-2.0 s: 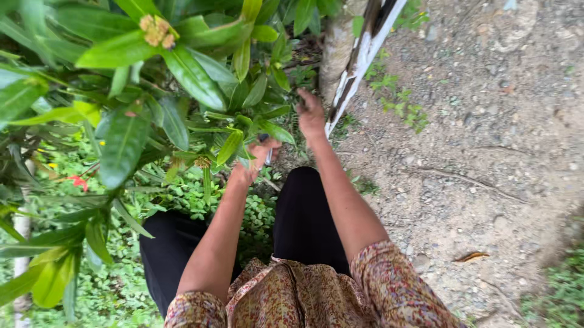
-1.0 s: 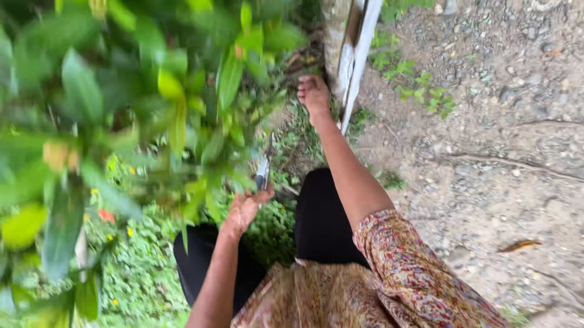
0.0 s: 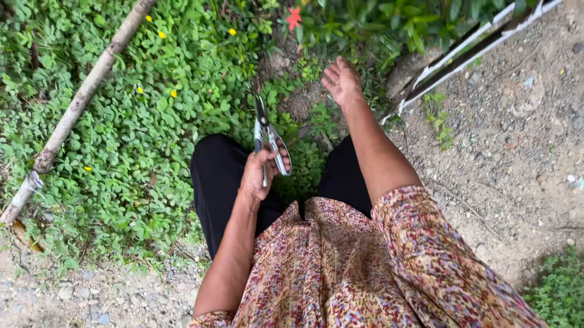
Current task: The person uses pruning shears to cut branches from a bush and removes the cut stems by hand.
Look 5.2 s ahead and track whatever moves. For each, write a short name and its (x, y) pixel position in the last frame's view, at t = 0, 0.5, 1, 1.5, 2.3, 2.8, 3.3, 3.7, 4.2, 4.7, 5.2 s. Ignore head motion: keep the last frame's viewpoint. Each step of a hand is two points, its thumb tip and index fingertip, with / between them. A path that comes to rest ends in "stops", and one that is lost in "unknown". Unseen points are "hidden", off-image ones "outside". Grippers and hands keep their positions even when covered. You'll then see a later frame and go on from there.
silver pruning shears with dark grips: (266, 137) (266, 135) (266, 63) (246, 101) (259, 126) (250, 4) (265, 77) (318, 35) (332, 55) (325, 76) (353, 69)
left hand: (274, 152)/(282, 144) (271, 153)/(277, 146) (261, 103)/(253, 83) (232, 125)/(229, 96) (233, 140)/(240, 122) (225, 16)/(214, 15) (239, 83)/(248, 76) (299, 49)/(295, 43) (312, 67)/(306, 65) (321, 89)/(316, 87) (351, 82)/(344, 80)
right hand: (336, 59)/(335, 58) (321, 66)/(320, 65) (349, 53)/(362, 41) (360, 64)/(363, 64) (328, 63)/(332, 54) (323, 60)/(324, 47) (352, 38)/(357, 39) (327, 56)/(339, 40) (347, 69)/(345, 69) (371, 76)/(369, 78) (372, 86)/(370, 85)

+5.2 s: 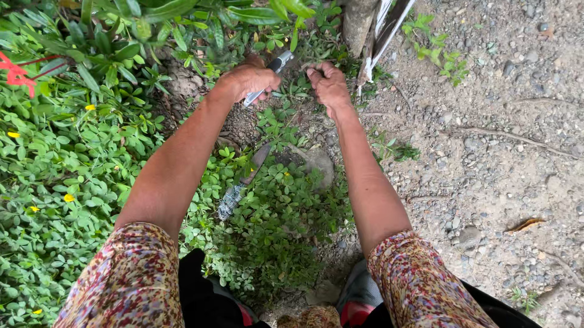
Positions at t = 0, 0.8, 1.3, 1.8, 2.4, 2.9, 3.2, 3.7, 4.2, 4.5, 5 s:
silver pruning shears with dark grips: (273, 69) (175, 128) (186, 105) (220, 60) (171, 123) (176, 71) (189, 55) (183, 88) (104, 62) (147, 23) (169, 15)
left hand: (278, 86)/(271, 86) (166, 160)/(158, 154) (180, 136)/(178, 127) (224, 76)/(220, 80) (170, 151)/(163, 147) (182, 93)/(176, 97) (192, 48)/(187, 54) (175, 114)/(168, 115) (113, 100)/(106, 99) (150, 53)/(135, 51) (170, 45)/(157, 43)
right hand: (309, 72)/(307, 71) (255, 62)/(252, 70) (258, 62)/(254, 65) (265, 61)/(259, 64) (240, 49)/(239, 45) (241, 34)/(229, 33) (238, 30)/(231, 27) (263, 64)/(262, 52) (202, 6)/(193, 12) (234, 33)/(229, 26) (230, 33)/(225, 33)

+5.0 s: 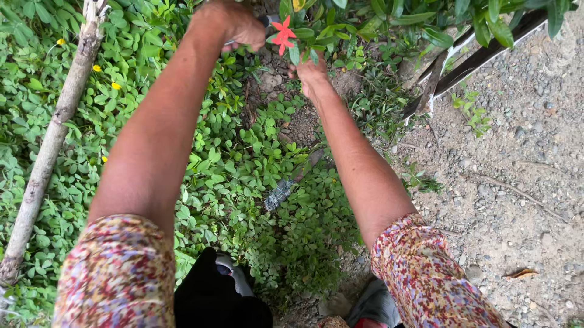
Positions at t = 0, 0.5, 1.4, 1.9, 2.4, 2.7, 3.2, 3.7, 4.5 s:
silver pruning shears with dark grips: (266, 23) (219, 72) (129, 51) (89, 68) (201, 94) (185, 107) (157, 117) (181, 117) (230, 122)
left hand: (256, 49)/(242, 42) (203, 98)/(192, 87) (148, 97)/(127, 70) (105, 103)/(84, 92) (198, 133)/(192, 109) (185, 132)/(167, 106) (169, 156)/(173, 141) (190, 131)/(191, 129) (239, 125)/(239, 128)
right hand: (298, 52)/(294, 50) (333, 94)/(330, 89) (226, 93)/(207, 55) (258, 85)/(243, 69) (208, 154)/(204, 143) (251, 181)/(240, 191) (264, 80)/(267, 64) (247, 68)/(256, 56) (248, 75)/(260, 53)

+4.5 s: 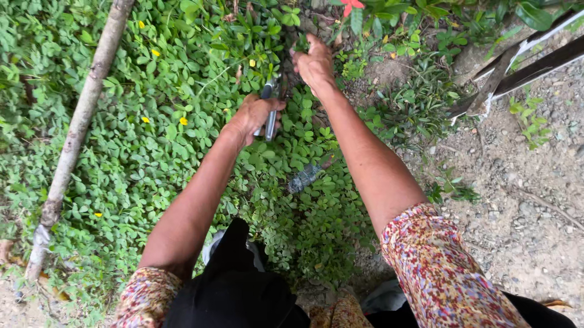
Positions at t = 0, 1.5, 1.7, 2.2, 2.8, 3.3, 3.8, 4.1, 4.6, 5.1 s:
silver pruning shears with dark grips: (273, 98) (237, 115) (215, 84) (193, 103) (259, 111) (259, 122) (259, 104) (261, 102) (241, 125) (244, 115)
small green leafy sprig: hidden hidden hidden hidden hidden hidden hidden hidden (284, 82) (312, 76)
left hand: (282, 103)/(280, 106) (243, 123)/(242, 124) (225, 86)/(228, 93) (197, 96)/(208, 106) (264, 115)/(270, 123) (260, 130)/(267, 132) (266, 112)/(269, 116) (270, 109)/(270, 116) (243, 145)/(248, 146) (252, 128)/(250, 131)
right hand: (293, 55)/(308, 34) (285, 34)/(256, 10) (260, 59)/(248, 49) (284, 55)/(277, 56) (291, 79)/(286, 72) (296, 79)/(290, 71) (298, 84)/(287, 71) (302, 85)/(287, 69) (282, 68)/(285, 73) (303, 66)/(296, 68)

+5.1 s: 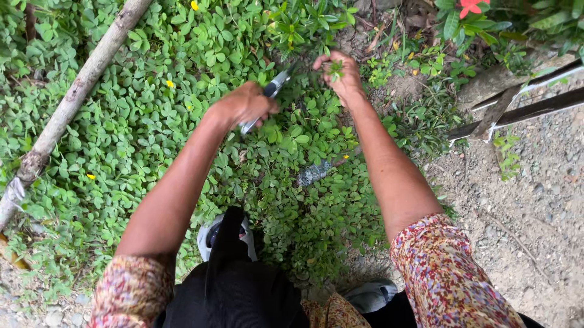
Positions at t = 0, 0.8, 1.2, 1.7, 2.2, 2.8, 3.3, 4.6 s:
silver pruning shears with dark grips: (270, 92) (295, 65) (298, 72) (271, 80) (255, 67) (275, 81) (272, 76) (236, 77)
small green leafy sprig: (335, 69) (347, 61) (352, 58) hidden hidden hidden hidden hidden
left hand: (277, 107)/(270, 109) (290, 81)/(284, 80) (291, 86)/(286, 85) (278, 99)/(271, 101) (268, 81)/(259, 82) (284, 96)/(276, 99) (279, 95)/(276, 97) (240, 101)/(245, 102)
right hand: (328, 57)/(322, 57) (330, 67)/(323, 61) (337, 53)/(332, 59) (341, 81)/(329, 74) (319, 52)/(332, 30) (333, 36)/(335, 29) (318, 40)/(322, 33) (298, 42)/(281, 53)

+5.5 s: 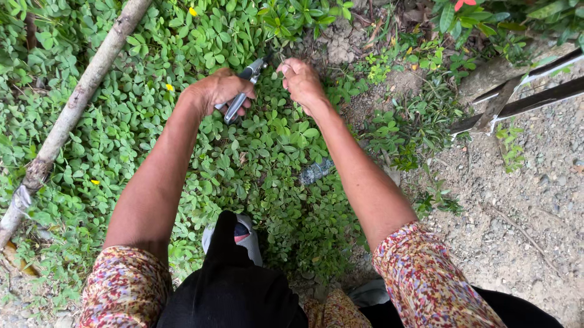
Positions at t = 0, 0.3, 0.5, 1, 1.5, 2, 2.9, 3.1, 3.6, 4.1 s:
silver pruning shears with dark grips: (247, 80) (246, 85) (250, 80) (262, 70) (247, 95) (257, 86) (250, 89) (260, 80) (265, 105) (255, 114)
left hand: (253, 95)/(251, 98) (246, 102)/(248, 106) (251, 94)/(252, 100) (257, 94)/(249, 92) (244, 110)/(251, 118) (256, 99)/(260, 104) (252, 102)/(255, 109) (263, 88)/(267, 97) (270, 116)/(272, 117) (251, 133)/(269, 127)
right hand: (284, 68)/(278, 72) (282, 71)/(275, 75) (281, 72)/(275, 76) (282, 76)/(279, 85) (297, 76)/(292, 80) (392, 96)/(376, 86) (293, 39)/(294, 46) (294, 43)/(292, 43) (319, 77)/(310, 74) (290, 41)/(280, 29)

